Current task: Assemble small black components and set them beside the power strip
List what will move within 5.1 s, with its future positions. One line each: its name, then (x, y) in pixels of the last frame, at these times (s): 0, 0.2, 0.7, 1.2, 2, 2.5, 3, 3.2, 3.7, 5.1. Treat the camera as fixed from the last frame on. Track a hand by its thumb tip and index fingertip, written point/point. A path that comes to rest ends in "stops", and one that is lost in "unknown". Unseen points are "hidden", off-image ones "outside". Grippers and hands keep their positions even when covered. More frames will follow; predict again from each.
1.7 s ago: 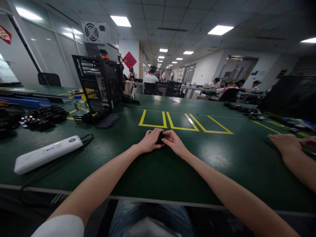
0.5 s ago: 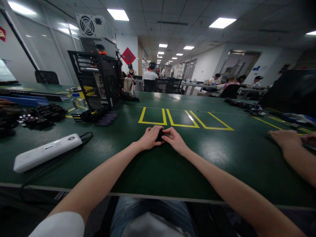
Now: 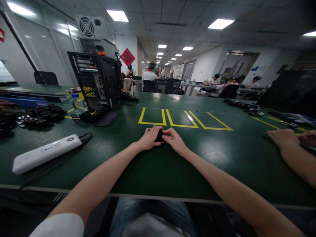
small black component: (160, 136) (161, 135) (160, 136) (160, 135) (160, 135) (160, 136) (160, 136) (160, 136) (161, 135) (170, 151)
left hand: (163, 142)/(164, 131) (163, 143)/(164, 131) (163, 143)/(164, 131) (162, 143)/(164, 131) (163, 143)/(164, 131) (163, 143)/(164, 131) (162, 142)/(164, 131) (163, 143)/(164, 131) (163, 143)/(164, 131) (173, 160)/(181, 147)
right hand: (164, 137)/(165, 134) (164, 137)/(164, 132) (164, 137)/(164, 134) (164, 139)/(164, 133) (164, 137)/(165, 134) (163, 139)/(163, 132) (163, 140)/(163, 132) (163, 138)/(164, 133) (164, 139)/(163, 133) (176, 154)/(167, 132)

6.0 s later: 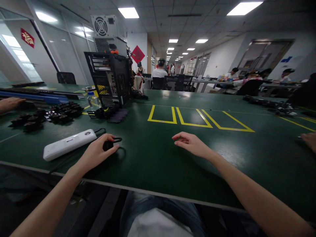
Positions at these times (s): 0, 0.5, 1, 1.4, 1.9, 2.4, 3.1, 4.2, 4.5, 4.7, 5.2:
small black component: (109, 144) (100, 143) (99, 145) (99, 146) (98, 150) (97, 152) (154, 134) (173, 134) stops
left hand: (119, 146)/(115, 142) (108, 140)/(106, 141) (107, 145)/(107, 142) (106, 146)/(104, 143) (106, 151)/(103, 146) (103, 154)/(99, 146) (157, 140)/(156, 132) (176, 141)/(178, 127) stops
right hand: (177, 144)/(173, 140) (175, 146)/(172, 144) (175, 147)/(171, 145) (174, 147)/(171, 145) (175, 147)/(172, 145) (175, 147)/(172, 146) (173, 143)/(170, 138) (178, 133)/(177, 129) stops

